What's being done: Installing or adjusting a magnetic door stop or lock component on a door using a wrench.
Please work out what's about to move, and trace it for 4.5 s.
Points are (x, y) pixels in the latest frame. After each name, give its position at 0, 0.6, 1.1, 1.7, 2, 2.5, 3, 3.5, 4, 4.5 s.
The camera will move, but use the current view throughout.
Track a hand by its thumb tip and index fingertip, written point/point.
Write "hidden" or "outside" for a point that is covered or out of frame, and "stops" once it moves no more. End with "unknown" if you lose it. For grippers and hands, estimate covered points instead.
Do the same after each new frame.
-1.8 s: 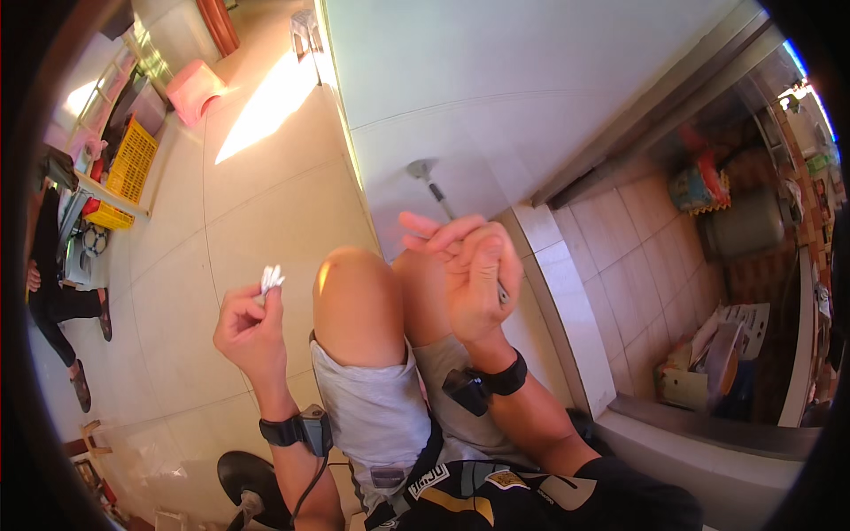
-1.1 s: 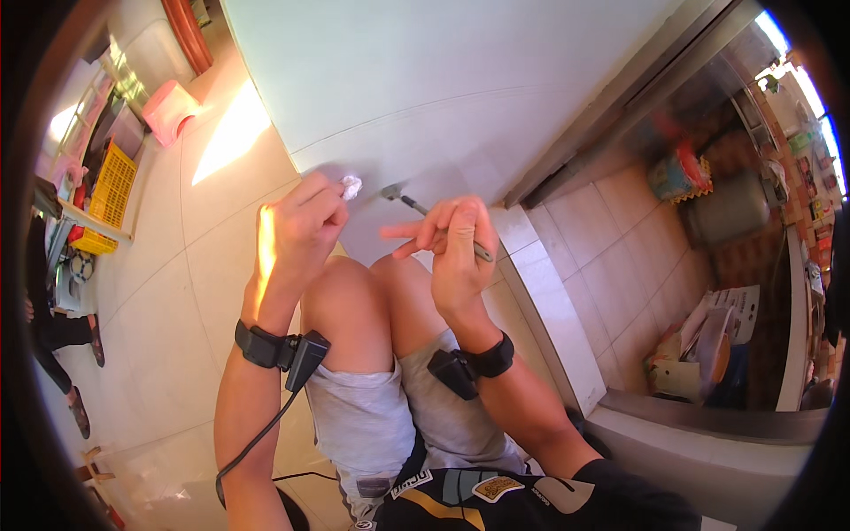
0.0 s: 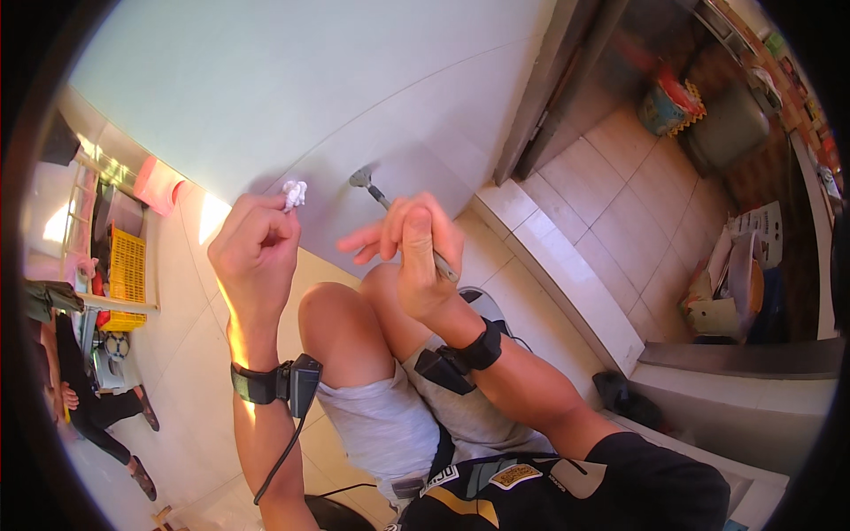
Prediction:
gray long-handled metal scraper tool: (390, 208) (390, 232) (474, 182) (424, 172) (433, 215) (412, 216) (428, 215) (444, 180) (455, 184) (487, 112)
crumpled white tissue: (294, 195) (326, 173) (322, 195) (318, 219) (318, 228) (304, 216) (302, 244) (246, 315) (289, 248) (337, 180)
left hand: (290, 213)/(283, 225) (318, 190)/(312, 203) (377, 211)/(378, 216) (316, 232)/(303, 247) (316, 240)/(302, 257) (302, 231)/(295, 243) (303, 253)/(293, 271) (250, 325)/(247, 350) (284, 265)/(274, 296) (331, 199)/(328, 208)
right hand: (422, 206)/(392, 239) (411, 229)/(390, 257) (529, 174)/(468, 180) (466, 186)/(411, 209) (452, 197)/(416, 218) (432, 204)/(392, 228) (466, 191)/(425, 209) (454, 155)/(438, 173) (466, 158)/(448, 175) (505, 91)/(475, 103)

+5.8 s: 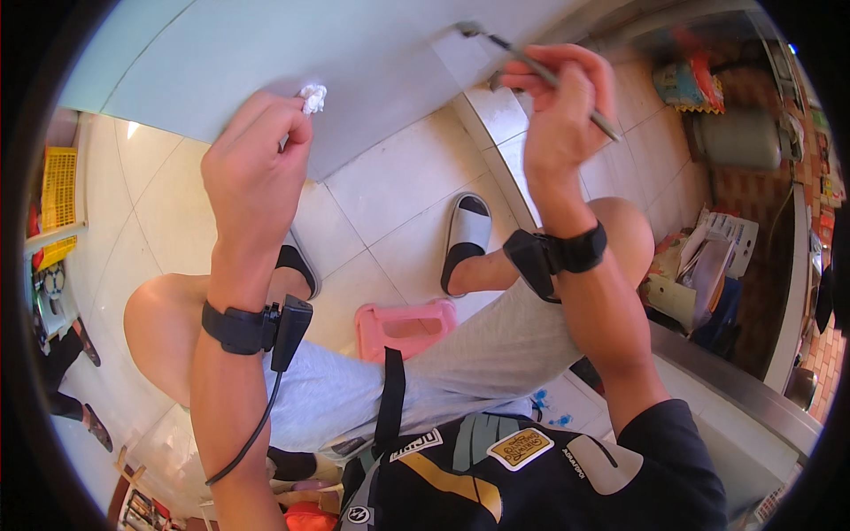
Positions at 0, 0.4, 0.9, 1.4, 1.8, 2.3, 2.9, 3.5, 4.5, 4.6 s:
gray long-handled metal scraper tool: (534, 66) (455, 104) (365, 156) (360, 156) (377, 141) (399, 142) (357, 163) (293, 189) (469, 97) (472, 95)
crumpled white tissue: (312, 98) (303, 104) (296, 135) (273, 129) (252, 126) (305, 142) (280, 160) (235, 177) (282, 180) (283, 181)
left hand: (303, 120)/(289, 133) (293, 124)/(283, 139) (288, 160)/(285, 166) (267, 150)/(255, 162) (245, 143)/(232, 165) (295, 159)/(294, 167) (275, 171)/(270, 171) (233, 191)/(220, 193) (281, 195)/(269, 191) (282, 196)/(269, 190)
right hand: (565, 61)/(541, 44) (486, 94)/(458, 89) (375, 155)/(358, 152) (363, 150)/(346, 147) (384, 128)/(362, 133) (412, 142)/(395, 125) (378, 160)/(346, 130) (317, 212)/(279, 181) (474, 92)/(448, 83) (492, 84)/(464, 78)

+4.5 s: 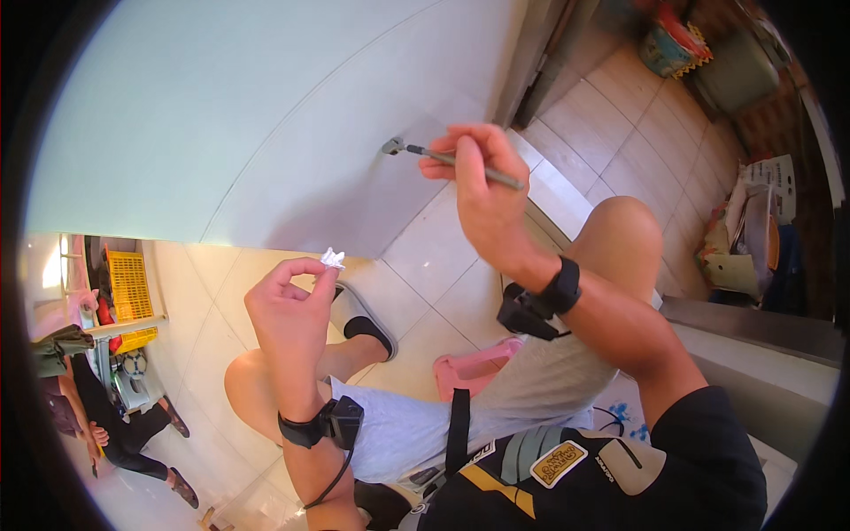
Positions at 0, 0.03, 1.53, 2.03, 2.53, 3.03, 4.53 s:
gray long-handled metal scraper tool: (448, 159) (450, 157) (491, 104) (484, 103) (525, 67) (533, 35) (443, 103)
crumpled white tissue: (332, 259) (332, 259) (339, 260) (347, 201) (456, 38) hidden (278, 196)
left hand: (334, 270)/(324, 268) (334, 270)/(324, 268) (337, 270)/(329, 267) (342, 212)/(339, 207) (454, 52)/(455, 53) (453, 112)/(450, 117) (285, 209)/(279, 234)
right hand: (448, 154)/(428, 154) (460, 142)/(439, 145) (513, 86)/(499, 88) (494, 87)/(482, 98) (540, 69)/(529, 67) (544, 40)/(533, 34) (454, 123)/(450, 102)

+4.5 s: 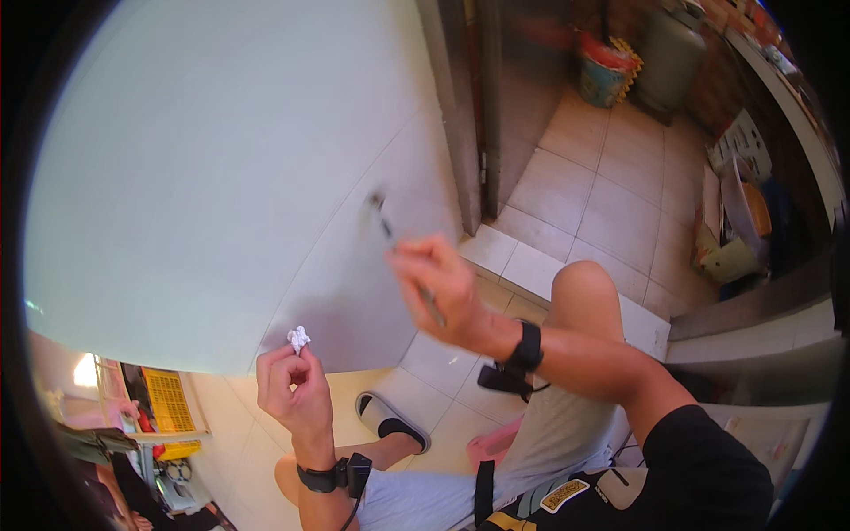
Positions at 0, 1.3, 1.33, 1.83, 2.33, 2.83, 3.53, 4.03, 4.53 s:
gray long-handled metal scraper tool: (398, 250) (367, 321) (365, 323) (373, 284) (372, 287) (356, 319) (348, 335) (397, 246) (408, 254)
crumpled white tissue: (297, 339) hidden hidden (278, 346) hidden hidden hidden (332, 342) (333, 338)
left hand: (305, 347)/(304, 366) (402, 356)/(402, 359) (399, 356)/(400, 359) (289, 357)/(289, 377) (396, 357)/(395, 361) (383, 356)/(382, 359) (408, 382)/(410, 381) (342, 364)/(344, 369) (361, 356)/(365, 359)
right hand: (412, 262)/(402, 249) (389, 333)/(375, 325) (390, 336)/(376, 331) (420, 293)/(383, 284) (405, 296)/(380, 288) (392, 321)/(372, 318) (375, 341)/(366, 337) (420, 262)/(413, 254) (426, 263)/(421, 258)

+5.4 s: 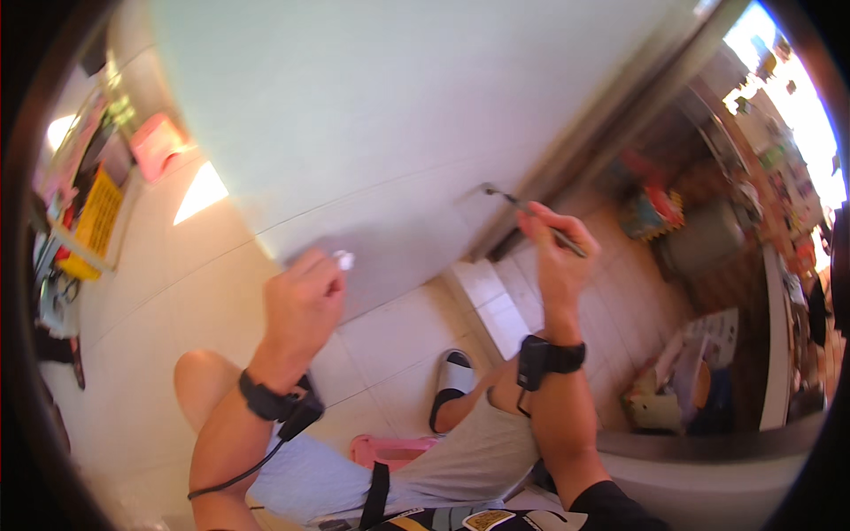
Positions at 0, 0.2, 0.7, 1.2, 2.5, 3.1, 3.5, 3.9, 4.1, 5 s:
gray long-handled metal scraper tool: (530, 212) (540, 210) (550, 208) (515, 218) (410, 272) (453, 253) (462, 248) (455, 253) (474, 245) (508, 231)
crumpled white tissue: (344, 260) (333, 261) (330, 256) (337, 272) (324, 253) (360, 260) (348, 259) (354, 261) (354, 255) (342, 249)
left hand: (335, 272)/(336, 282) (322, 274)/(323, 283) (324, 268)/(317, 283) (320, 281)/(318, 291) (320, 273)/(316, 279) (358, 279)/(354, 291) (343, 272)/(342, 282) (351, 275)/(347, 286) (349, 272)/(346, 282) (334, 263)/(333, 276)
right hand: (536, 216)/(537, 215) (542, 215)/(543, 214) (548, 204)/(548, 201) (512, 220)/(512, 215) (424, 285)/(423, 283) (457, 263)/(459, 259) (463, 252)/(462, 250) (461, 256)/(460, 255) (471, 248)/(472, 249) (503, 226)/(506, 233)

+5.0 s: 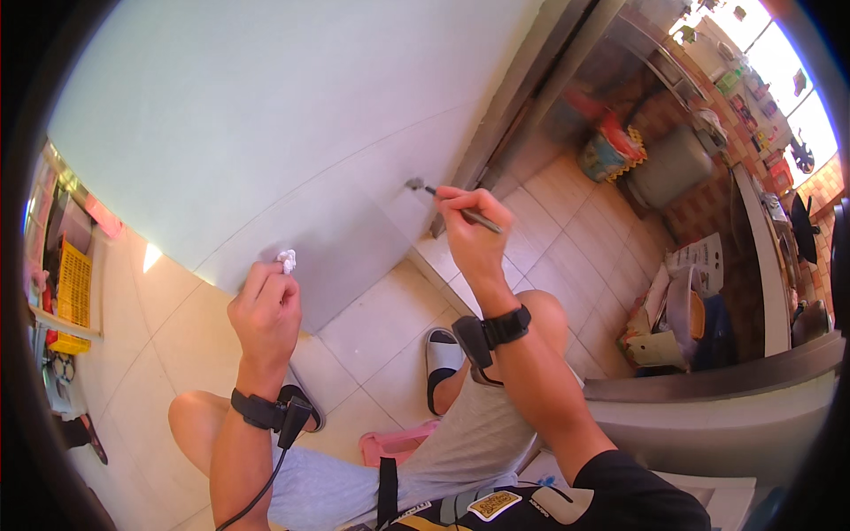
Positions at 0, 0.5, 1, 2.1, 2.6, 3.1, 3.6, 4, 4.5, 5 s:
gray long-handled metal scraper tool: (450, 200) (455, 199) (459, 199) (357, 275) (309, 315) (357, 274) (368, 268) (393, 249) (420, 223) (449, 204)
crumpled white tissue: (287, 260) (308, 269) (302, 266) hidden hidden hidden (289, 276) (305, 277) (295, 278) (292, 279)
left hand: (283, 275)/(284, 289) (301, 285)/(301, 294) (298, 284)/(297, 293) (337, 336)/(343, 337) (374, 363)/(381, 353) (287, 328)/(288, 331) (283, 291)/(282, 299) (301, 291)/(296, 296) (292, 288)/(284, 301) (289, 288)/(281, 300)
right hand: (445, 196)/(449, 203) (449, 193)/(450, 198) (452, 196)/(454, 202) (358, 276)/(358, 271) (317, 322)/(304, 319) (357, 276)/(347, 273) (363, 267)/(357, 267) (388, 244)/(388, 252) (418, 221)/(417, 219) (440, 199)/(442, 200)

